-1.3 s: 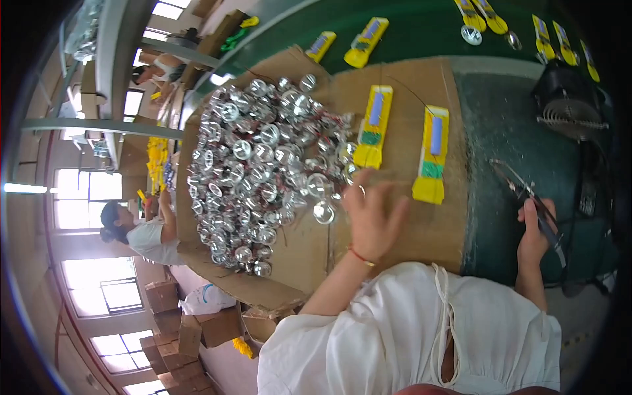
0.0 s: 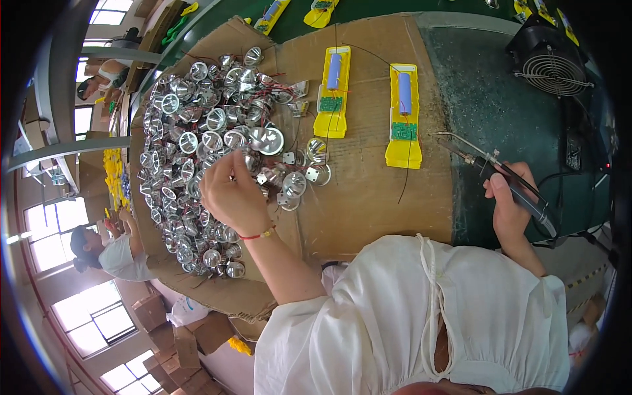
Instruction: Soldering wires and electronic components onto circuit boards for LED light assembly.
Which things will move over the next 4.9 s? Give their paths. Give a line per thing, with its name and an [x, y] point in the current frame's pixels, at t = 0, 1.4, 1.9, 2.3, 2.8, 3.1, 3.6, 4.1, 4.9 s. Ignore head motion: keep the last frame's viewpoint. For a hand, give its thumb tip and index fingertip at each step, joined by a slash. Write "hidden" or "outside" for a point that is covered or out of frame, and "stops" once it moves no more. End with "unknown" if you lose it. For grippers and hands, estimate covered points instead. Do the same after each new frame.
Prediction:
soldering iron with solder feed tube: [509, 188] [485, 186] [491, 184] [489, 185] [487, 185] [485, 179] [485, 178] [479, 178] [500, 183]
left hand: [238, 152]/[235, 153] [394, 152]/[387, 156] [394, 149]/[387, 154] [386, 170]/[379, 153] [386, 146]/[382, 151] [394, 148]/[386, 154] [395, 147]/[383, 156] [393, 146]/[381, 155] [390, 145]/[378, 154]
right hand: [494, 174]/[498, 167] [463, 172]/[471, 168] [469, 168]/[477, 168] unknown

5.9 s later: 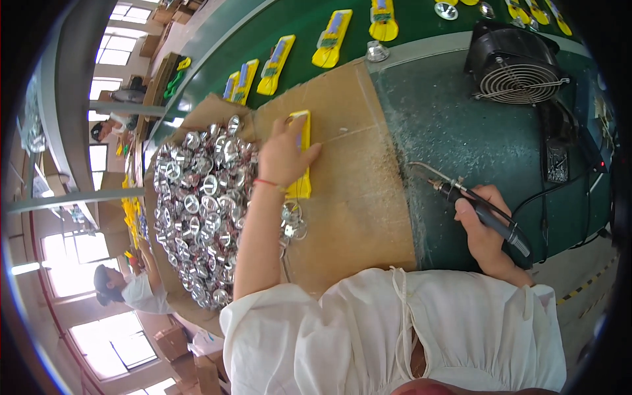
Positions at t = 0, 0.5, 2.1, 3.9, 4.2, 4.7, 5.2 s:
soldering iron with solder feed tube: [484, 213] [490, 206] [454, 231] [445, 233] [447, 232] [446, 232] [471, 230]
yellow housing with battery and circuit board: [299, 154] [362, 171] stops
left hand: [313, 139]/[300, 113] [279, 180]/[275, 168] [361, 203]/[357, 203] [353, 194]/[357, 202] [359, 199]/[358, 202] stops
right hand: [459, 202]/[465, 195] [468, 188]/[472, 185] [426, 222]/[433, 213] [419, 224]/[431, 216] [420, 222]/[430, 216] [423, 223]/[431, 216] [450, 211]/[456, 207]

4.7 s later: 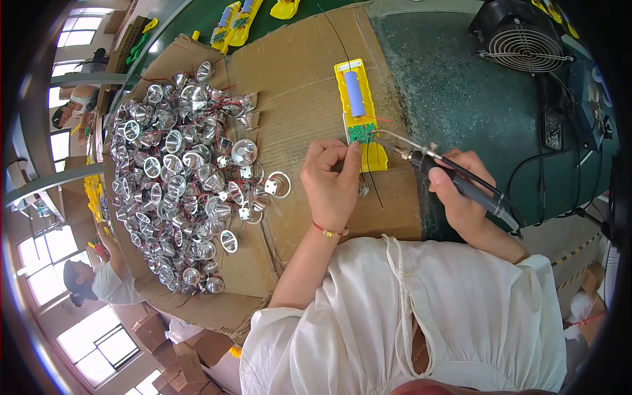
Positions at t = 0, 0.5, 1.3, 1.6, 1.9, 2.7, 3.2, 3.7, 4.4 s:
soldering iron with solder feed tube: [460, 183] [483, 182] [494, 165] [492, 163] [494, 152] [493, 171] [495, 177] [465, 174] [472, 174]
yellow housing with battery and circuit board: outside outside outside [378, 2] [366, 102] stops
silver LED reflector with wires: [362, 189] [366, 188] [365, 17] outside stops
silver LED reflector with wires: hidden hidden hidden hidden hidden [315, 131] [329, 153] [358, 169] [359, 167]
left hand: [356, 145]/[353, 151] [352, 144]/[349, 150] outside [354, 19]/[349, 26] [314, 118]/[306, 125] [316, 132]/[289, 119] [329, 121]/[325, 124] [361, 143]/[355, 146] [361, 141]/[359, 143]
right hand: [434, 171]/[441, 165] [461, 161]/[466, 158] [468, 146]/[474, 146] [470, 149]/[476, 147] [478, 140]/[481, 139] [471, 152]/[475, 152] [470, 158]/[476, 155] [432, 157]/[440, 155] [442, 157]/[448, 154]

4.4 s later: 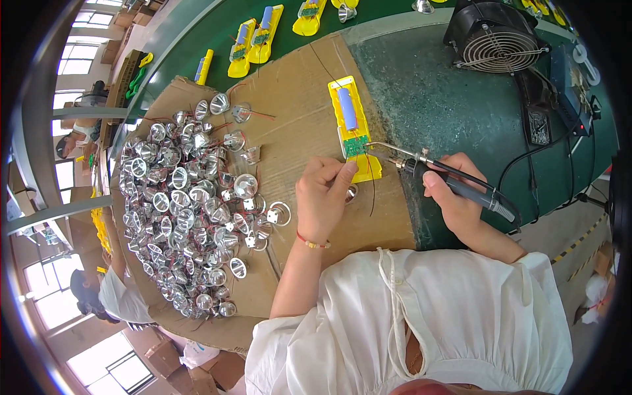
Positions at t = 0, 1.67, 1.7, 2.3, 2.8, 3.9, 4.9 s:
soldering iron with solder feed tube: [456, 186] [479, 173] [477, 172] [482, 165] [477, 201] [457, 195] [460, 198]
yellow housing with battery and circuit board: [310, 14] outside outside [375, 135] stops
silver LED reflector with wires: [350, 193] [392, 2] stops
silver LED reflector with wires: [241, 113] [241, 113] [241, 113] hidden hidden hidden [337, 182]
left hand: [352, 167]/[350, 169] outside [343, 0]/outside [258, 116]/[257, 102] [342, 163]/[337, 163] [350, 163]/[345, 166] [353, 166]/[348, 164]
right hand: [425, 174]/[432, 170] [451, 159]/[458, 158] [451, 157]/[457, 157] [457, 149]/[459, 148] [450, 186]/[456, 180] [429, 181]/[434, 178] [433, 185]/[438, 181]

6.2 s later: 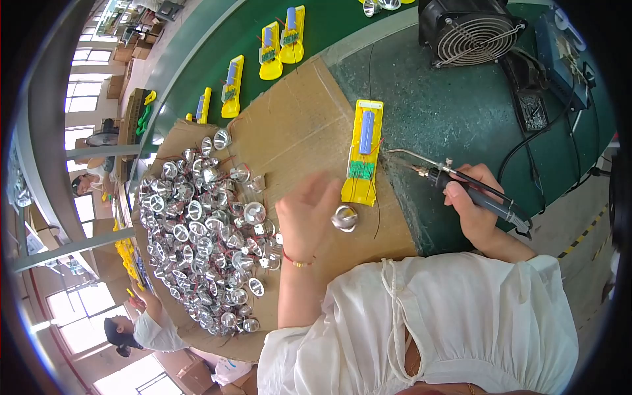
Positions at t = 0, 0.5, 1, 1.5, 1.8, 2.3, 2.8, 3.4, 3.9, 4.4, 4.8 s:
soldering iron with solder feed tube: [476, 197] [484, 185] [488, 179] [480, 186] [476, 191] [436, 195] [444, 196] [448, 193] stops
yellow housing with battery and circuit board: [292, 35] [292, 29] [317, 134] [335, 158] [335, 158] [335, 158] [335, 158] [335, 158] [335, 158] [332, 157] [340, 164]
silver LED reflector with wires: [240, 174] [240, 174] [240, 174] [270, 186] [320, 213] [347, 223] [348, 221] [350, 220] [351, 222] [363, 212] [360, 219]
left hand: [341, 188]/[338, 185] [301, 43]/[291, 51] [353, 164]/[345, 176] [266, 169]/[258, 177] [306, 193]/[305, 189] [342, 188]/[340, 191] [342, 185]/[340, 189] [339, 189]/[336, 191] [339, 191]/[333, 190] [345, 188]/[341, 186] [341, 195]/[336, 195]
right hand: [448, 183]/[456, 179] [457, 170]/[463, 169] [461, 164]/[465, 162] [454, 173]/[458, 169] [446, 179]/[453, 174] [404, 191]/[415, 185] [412, 187]/[421, 181] stops

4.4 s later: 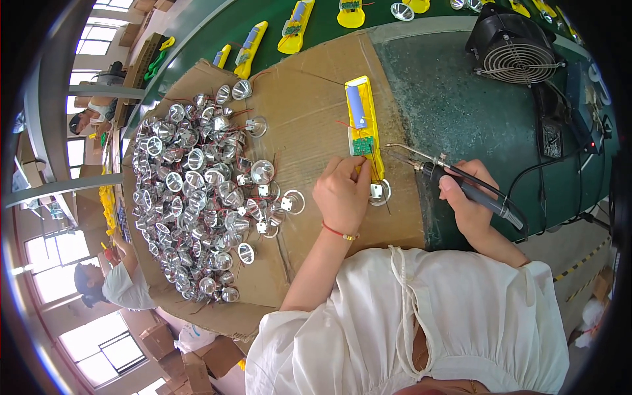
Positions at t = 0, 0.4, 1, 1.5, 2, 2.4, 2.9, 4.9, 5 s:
soldering iron with solder feed tube: [470, 189] [471, 190] [472, 192] [469, 193] [455, 187] [469, 186] [489, 182] stops
yellow housing with battery and circuit board: [362, 128] [370, 137] [369, 137] [369, 136] [369, 136] [369, 136] [370, 135] outside outside
silver LED reflector with wires: [378, 192] [375, 198] [386, 203] [359, 201] [367, 202] [368, 202] [353, 34] stops
silver LED reflector with wires: [241, 90] [241, 90] [241, 90] [241, 90] [241, 90] [241, 90] [241, 90] hidden [267, 100]
left hand: [366, 163]/[362, 160] [362, 169]/[356, 167] [363, 167]/[352, 165] [352, 169]/[351, 162] [366, 165]/[353, 139] [365, 165]/[351, 140] [390, 135]/[357, 90] [258, 81]/[255, 81] [264, 83]/[261, 85]

